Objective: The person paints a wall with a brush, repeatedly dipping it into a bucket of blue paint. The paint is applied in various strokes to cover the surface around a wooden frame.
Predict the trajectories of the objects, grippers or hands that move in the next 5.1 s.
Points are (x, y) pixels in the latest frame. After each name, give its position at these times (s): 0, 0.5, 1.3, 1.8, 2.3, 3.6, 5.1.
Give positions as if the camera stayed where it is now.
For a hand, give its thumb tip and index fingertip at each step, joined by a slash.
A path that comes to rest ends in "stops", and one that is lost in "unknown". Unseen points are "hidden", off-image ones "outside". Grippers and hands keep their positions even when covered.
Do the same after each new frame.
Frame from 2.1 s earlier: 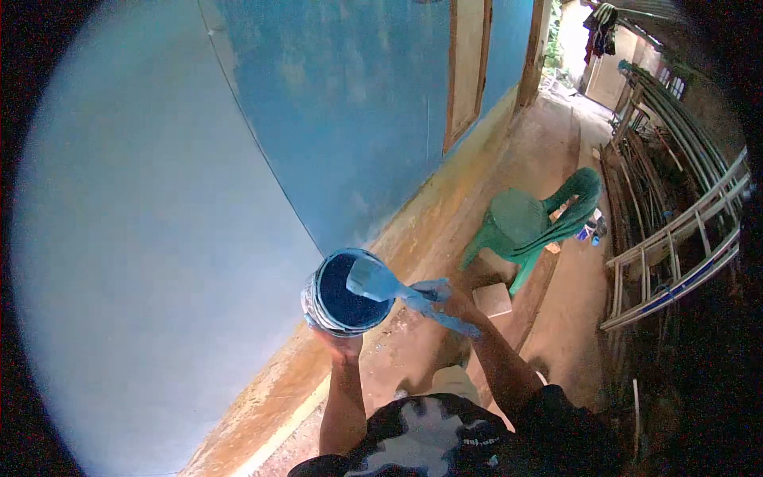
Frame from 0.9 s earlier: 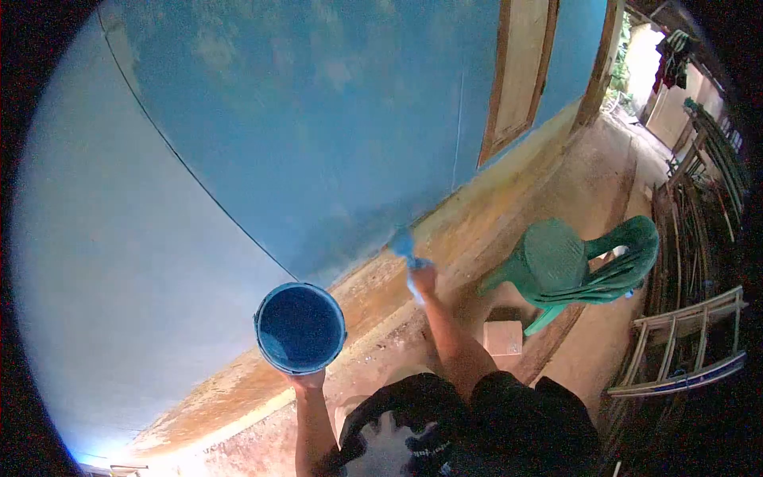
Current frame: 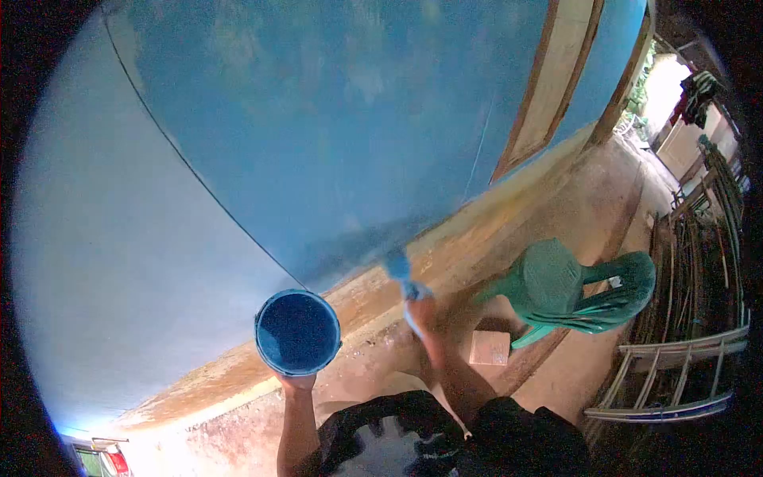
small bucket of blue paint: (298, 333) (274, 352) (260, 357) (259, 351) (264, 349) (252, 343) (272, 335)
paint-covered blue paintbrush: (405, 283) (351, 314) (375, 288) (356, 296) (354, 298) (288, 326) (323, 362)
left hand: (267, 353)/(285, 327) (246, 369)/(264, 343) (231, 367)/(248, 348) (229, 362)/(246, 341) (235, 362)/(249, 343) (216, 345)/(232, 328) (242, 336)/(262, 318)
right hand: (404, 287)/(407, 289) (355, 316)/(358, 317) (369, 296)/(371, 299) (351, 296)/(357, 304) (354, 306)/(356, 307) (298, 345)/(311, 327) (336, 386)/(336, 369)

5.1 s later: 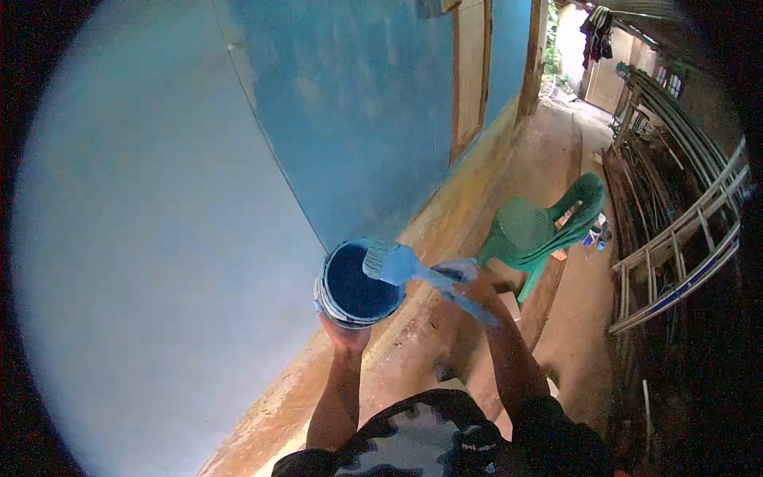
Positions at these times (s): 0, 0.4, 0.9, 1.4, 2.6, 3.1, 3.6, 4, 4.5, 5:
small bucket of blue paint: (360, 284) (369, 285) (380, 278) (373, 288) (357, 296) (358, 290) (357, 289) (356, 299) (352, 308) (357, 308)
paint-covered blue paintbrush: (422, 273) (424, 276) (442, 236) (416, 216) (402, 220) (410, 253) (402, 227) (388, 257) (390, 260) (409, 252)
left hand: (331, 296)/(344, 274) (335, 292)/(357, 272) (352, 292)/(368, 274) (350, 303)/(360, 284) (341, 319)/(341, 296) (345, 318)/(339, 293) (340, 313)/(342, 289) (343, 321)/(343, 299) (339, 331)/(340, 311) (340, 331)/(347, 305)
right hand: (442, 284)/(432, 278) (441, 289)/(431, 282) (448, 247)/(442, 251) (419, 221)/(418, 222) (404, 228)/(406, 225) (407, 258)/(412, 258) (404, 234)/(406, 231) (389, 262)/(395, 266) (393, 265)/(397, 268) (409, 256)/(414, 258)

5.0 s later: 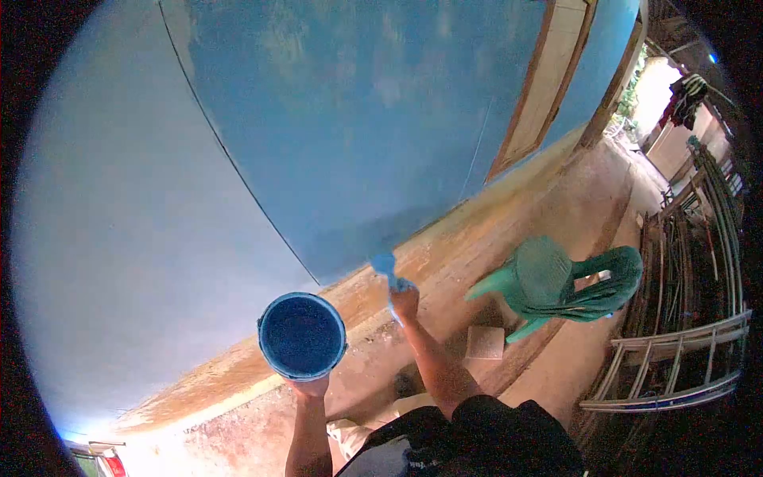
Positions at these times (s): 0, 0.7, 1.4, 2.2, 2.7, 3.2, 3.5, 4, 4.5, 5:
small bucket of blue paint: (302, 336) (304, 335) (300, 344) (262, 355) (254, 353) (266, 348) (271, 344) (286, 346) (315, 298) (319, 290)
paint-covered blue paintbrush: (391, 278) (388, 270) (380, 294) (353, 285) (327, 222) (346, 261) (336, 222) (350, 250) (355, 342) (348, 300)
left hand: (275, 357)/(293, 329) (279, 359)/(295, 331) (270, 354)/(288, 335) (228, 357)/(246, 341) (220, 357)/(240, 341) (232, 355)/(252, 336) (245, 367)/(263, 336) (256, 377)/(274, 339) (253, 310)/(281, 279) (252, 303)/(289, 264)
right hand: (390, 284)/(394, 286) (384, 273)/(390, 279) (378, 298)/(380, 301) (350, 293)/(356, 291) (317, 252)/(332, 246) (342, 269)/(353, 274) (338, 241)/(352, 227) (344, 258)/(354, 261) (395, 347)/(414, 323) (358, 319)/(363, 312)

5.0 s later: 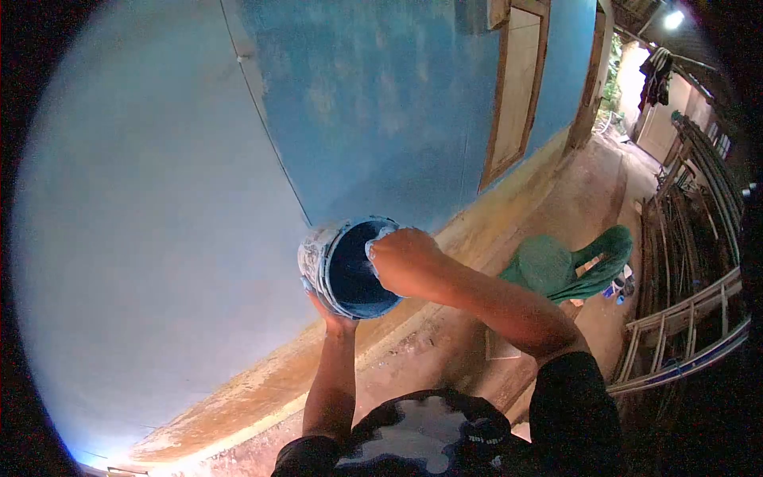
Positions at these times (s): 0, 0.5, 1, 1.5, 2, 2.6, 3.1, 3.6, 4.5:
small bucket of blue paint: (352, 267) (381, 260) (447, 252) (425, 256) (420, 260) (413, 269) (423, 261) (420, 259) (431, 257)
paint-covered blue paintbrush: (374, 254) (424, 255) (491, 244) (465, 222) (452, 221) (465, 207) (460, 224) (460, 224) (484, 221)
left hand: (304, 279)/(329, 251) (342, 272)/(360, 251) (439, 264)/(428, 245) (394, 268)/(412, 252) (391, 265)/(411, 253) (390, 273)/(406, 265) (401, 267)/(415, 258) (402, 262)/(415, 254) (416, 264)/(429, 256)
right hand: (381, 266)/(384, 262) (433, 260)/(442, 253) (500, 255)/(499, 246) (464, 222)/(464, 232) (454, 225)/(454, 226) (464, 216)/(467, 210) (463, 230)/(466, 233) (464, 230)/(465, 226) (481, 227)/(483, 229)

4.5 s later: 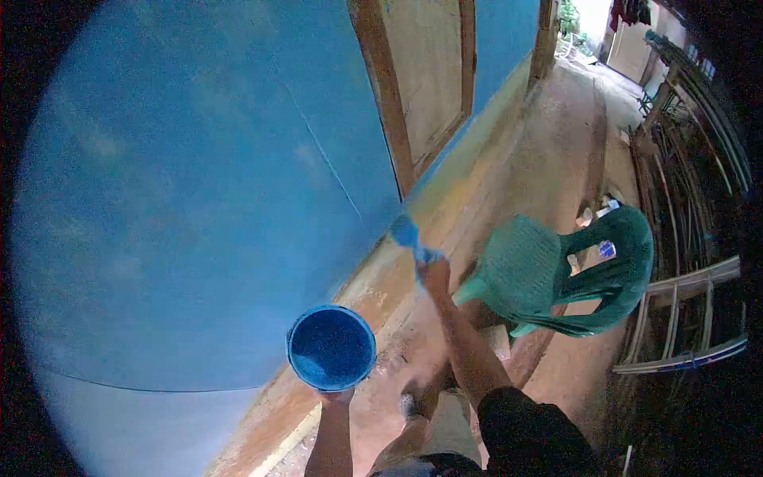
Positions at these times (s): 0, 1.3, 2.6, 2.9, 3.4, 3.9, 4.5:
small bucket of blue paint: (330, 348) (320, 344) (267, 423) (270, 426) (268, 414) (254, 432) (256, 440)
paint-covered blue paintbrush: (416, 248) (392, 252) (343, 291) (344, 289) outside outside outside
left hand: (307, 371)/(330, 344) (297, 383)/(308, 342) (250, 454)/(256, 417) (250, 453)/(258, 418) (241, 431)/(246, 409) (223, 446)/(227, 420) (225, 457)/(231, 429)
right hand: (413, 259)/(417, 260) (386, 249)/(395, 256) (338, 303)/(348, 294) (341, 296)/(356, 294) outside outside outside

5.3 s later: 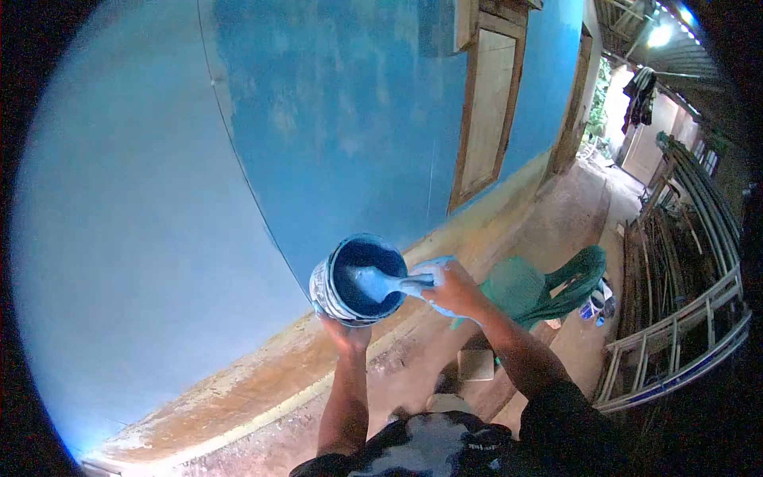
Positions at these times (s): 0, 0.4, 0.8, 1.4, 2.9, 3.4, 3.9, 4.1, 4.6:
small bucket of blue paint: (359, 280) (369, 279) (381, 263) (418, 223) (431, 164) (446, 167) (431, 176) (430, 179) (425, 180)
paint-covered blue paintbrush: (396, 284) (400, 289) (435, 264) (477, 212) (457, 88) (465, 73) (466, 87) (468, 95) (461, 119)
left hand: (318, 299)/(338, 276) (333, 297)/(353, 274) (341, 287)/(364, 266) (381, 242)/(402, 223) (413, 187)/(419, 171) (435, 184)/(429, 170) (411, 193)/(420, 178) (408, 194)/(418, 178) (404, 198)/(413, 183)
right hand: (417, 289)/(414, 275) (414, 290)/(414, 278) (459, 270)/(456, 254) (493, 226)/(490, 212) (463, 106)/(462, 107) (468, 92)/(469, 95) (472, 104)/(470, 103) (475, 107)/(474, 105) (472, 125)/(473, 127)

